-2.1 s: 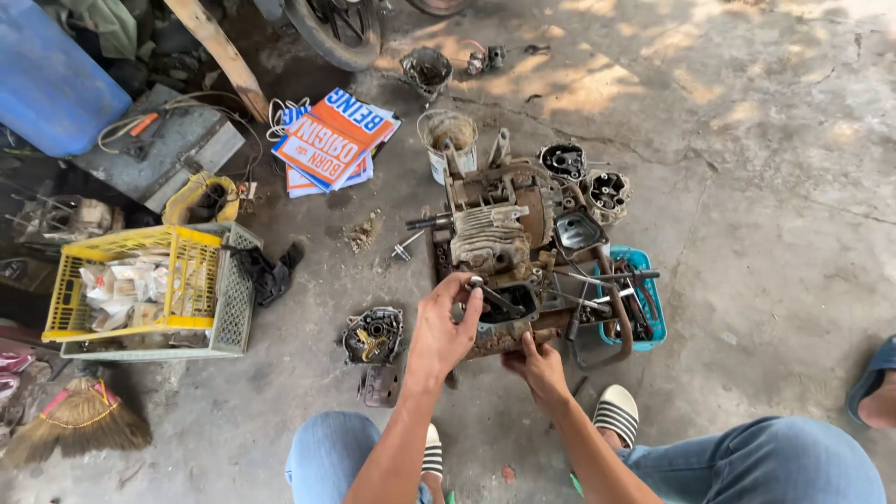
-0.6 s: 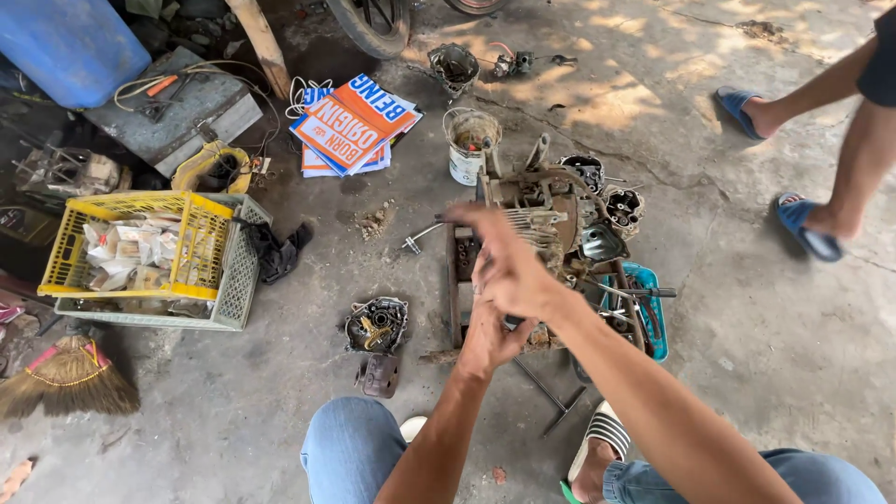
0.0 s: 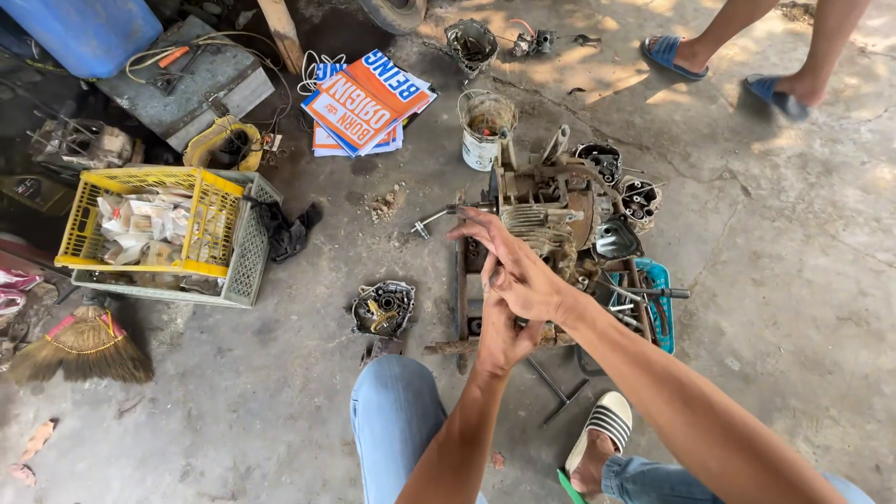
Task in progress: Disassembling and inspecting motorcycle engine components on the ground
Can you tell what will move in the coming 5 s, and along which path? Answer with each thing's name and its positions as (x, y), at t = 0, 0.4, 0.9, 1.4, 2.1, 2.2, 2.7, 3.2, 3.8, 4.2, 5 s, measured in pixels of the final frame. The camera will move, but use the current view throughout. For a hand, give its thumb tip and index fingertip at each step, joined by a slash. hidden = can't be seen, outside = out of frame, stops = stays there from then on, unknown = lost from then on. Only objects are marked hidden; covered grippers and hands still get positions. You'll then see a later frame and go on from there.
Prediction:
left hand: (537, 302)/(549, 291) (535, 309)/(547, 302) (545, 306)/(544, 310) (549, 302)/(541, 307) (550, 304)/(543, 307) (549, 302)/(545, 304) (541, 306)/(530, 305) (531, 314)/(530, 306) (546, 300)/(543, 303) (530, 298)/(526, 309) (536, 297)/(539, 306)
right hand: (498, 278)/(457, 209) (512, 268)/(459, 219) (620, 206)/(520, 159) (561, 222)/(482, 181) (540, 234)/(464, 198) (560, 221)/(475, 190) (527, 258)/(467, 197) (543, 267)/(545, 148) (699, 245)/(710, 166) (537, 257)/(550, 132) (696, 201)/(736, 20)

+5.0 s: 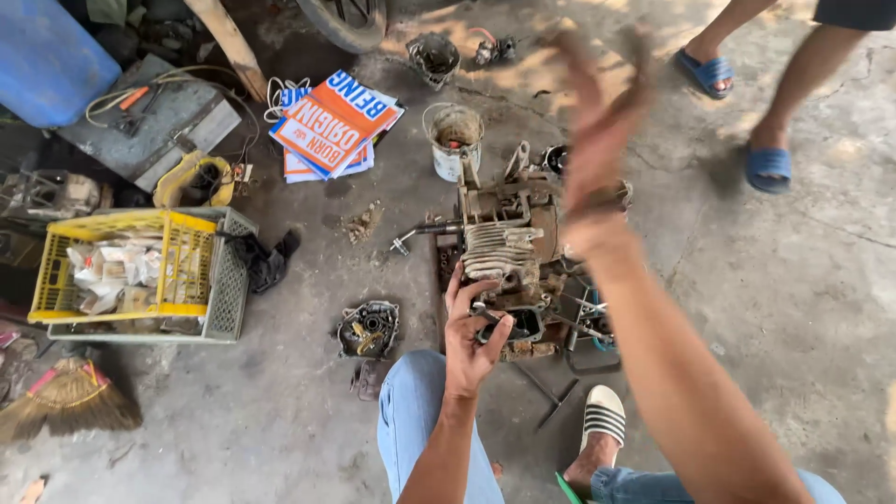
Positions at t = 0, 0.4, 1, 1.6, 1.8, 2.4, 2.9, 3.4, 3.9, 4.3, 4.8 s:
short dark combination wrench: (496, 316) (491, 323) (483, 334) (540, 379) (536, 394) (483, 383) (476, 379) (460, 362) (467, 343) (468, 348) (482, 358)
long chrome wrench: hidden hidden hidden hidden hidden hidden (599, 378) (575, 344) (542, 345) (548, 373) (592, 393)
left hand: (509, 312)/(515, 319) (509, 319)/(504, 291) (500, 321)/(504, 321) (524, 358)/(513, 345) (525, 378)/(507, 368) (483, 358)/(475, 353) (480, 344)/(475, 359) (473, 326)/(480, 337) (493, 323)/(489, 326) (496, 325)/(493, 332) (508, 332)/(503, 342)
right hand: (629, 221)/(643, 44) (425, 299)/(433, 219) (612, 360)/(600, 343) (573, 376)/(559, 367) (651, 406)/(642, 361) (863, 478)/outside (580, 411)/(561, 410) (591, 380)/(580, 369) (550, 375)/(540, 384) (565, 401)/(562, 383) (588, 366)/(580, 363)

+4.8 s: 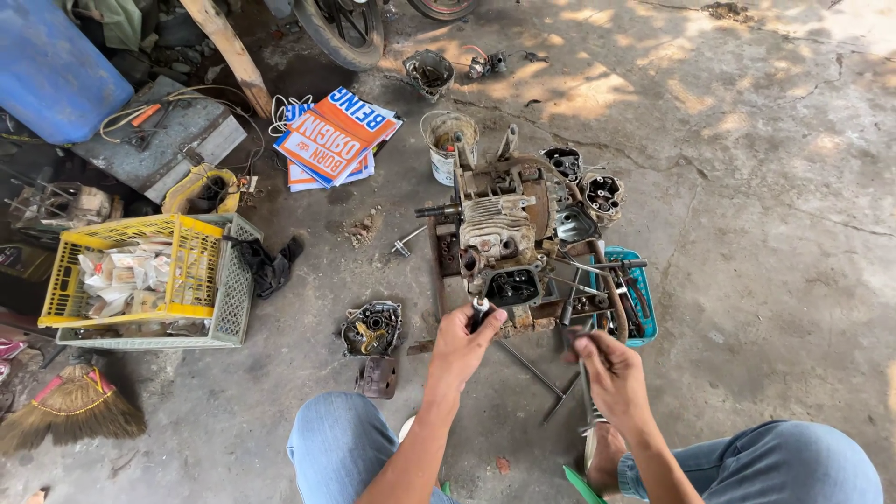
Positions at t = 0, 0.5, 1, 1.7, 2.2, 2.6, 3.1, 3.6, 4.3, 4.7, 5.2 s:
short dark combination wrench: (477, 316) (465, 307) (483, 330) (490, 378) (493, 398) stops
long chrome wrench: (585, 370) (560, 361) (535, 331) (523, 336) (519, 334) (520, 334) (519, 337) (521, 345) (518, 347) (526, 350) (522, 354)
left hand: (503, 312)/(499, 323) (489, 306)/(490, 309) (488, 337)/(486, 344) (482, 384)/(475, 381) (478, 402)/(475, 396) (460, 398)/(444, 396) (531, 306)/(480, 242) (527, 309)/(502, 276) (528, 308)/(500, 280) stops
right hand: (580, 344)/(573, 343) (550, 371)/(546, 366) (537, 339)/(516, 348) (522, 348)/(510, 367) (518, 345)/(509, 366) (519, 338)/(507, 367) (520, 344)/(512, 378) (517, 350)/(515, 380) (519, 353)/(518, 383) (519, 364)/(529, 388) (527, 357)/(525, 387)

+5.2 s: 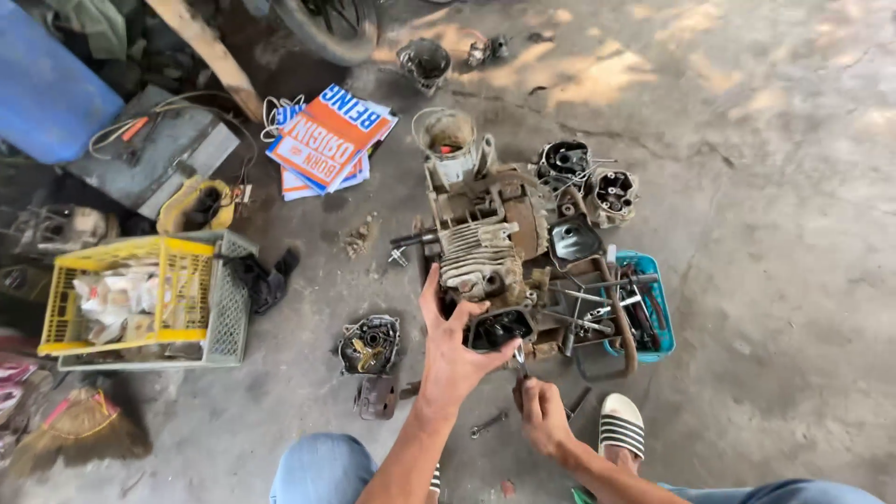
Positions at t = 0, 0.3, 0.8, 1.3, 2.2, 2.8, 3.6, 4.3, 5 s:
long chrome wrench: (522, 372) (526, 366) (530, 364) (523, 365) (490, 370) (491, 375) (495, 384) (496, 374) (492, 373)
left hand: (515, 342)/(484, 310) (516, 341)/(485, 308) (516, 343)/(486, 309) (522, 369)/(491, 306) (497, 339)/(488, 303) (498, 337)/(486, 301) (500, 341)/(489, 299) stops
right hand: (527, 376)/(525, 408) (532, 374)/(541, 401) (538, 378)/(550, 401) (524, 379)/(518, 412) (488, 374)/(475, 412) (489, 375)/(480, 408) (496, 386)/(495, 418) (498, 381)/(480, 415) (494, 377)/(476, 408)

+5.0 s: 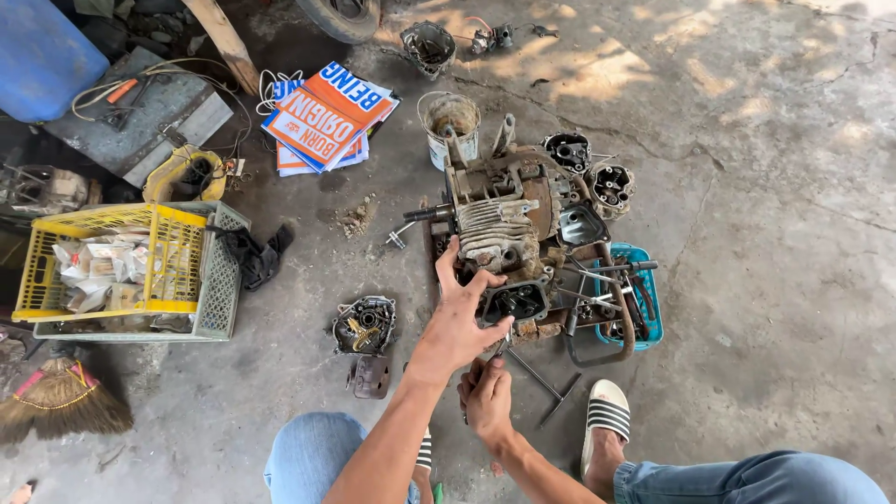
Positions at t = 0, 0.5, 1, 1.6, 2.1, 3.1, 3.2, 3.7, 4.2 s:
right hand: (499, 356)/(479, 386) (498, 356)/(490, 386) (501, 356)/(500, 389) (511, 359)/(502, 390) (498, 355)/(475, 387) (485, 354)/(478, 384) (484, 354)/(479, 383) (507, 356)/(514, 383) (500, 358)/(507, 388)

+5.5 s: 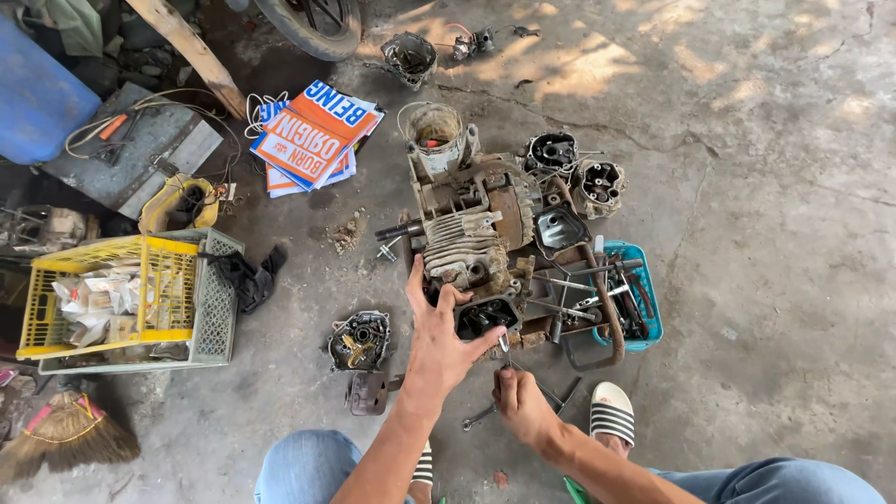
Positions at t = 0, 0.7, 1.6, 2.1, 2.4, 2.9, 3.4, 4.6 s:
long chrome wrench: (505, 361) (515, 355) (552, 347) (473, 363) (455, 366) (454, 366) (479, 358) (532, 352)
left hand: (506, 332)/(465, 298) (505, 332)/(462, 301) (494, 360)/(469, 292) (488, 340)/(472, 292) (477, 330)/(463, 297) (480, 334)/(460, 300) (479, 329)/(464, 293) (487, 352)/(472, 289)
right hand: (501, 367)/(507, 402) (519, 368)/(530, 395) (551, 360)/(539, 394) (480, 369)/(456, 400) (457, 367)/(422, 390) (449, 370)/(428, 400) (485, 367)/(487, 388) (541, 364)/(539, 379)

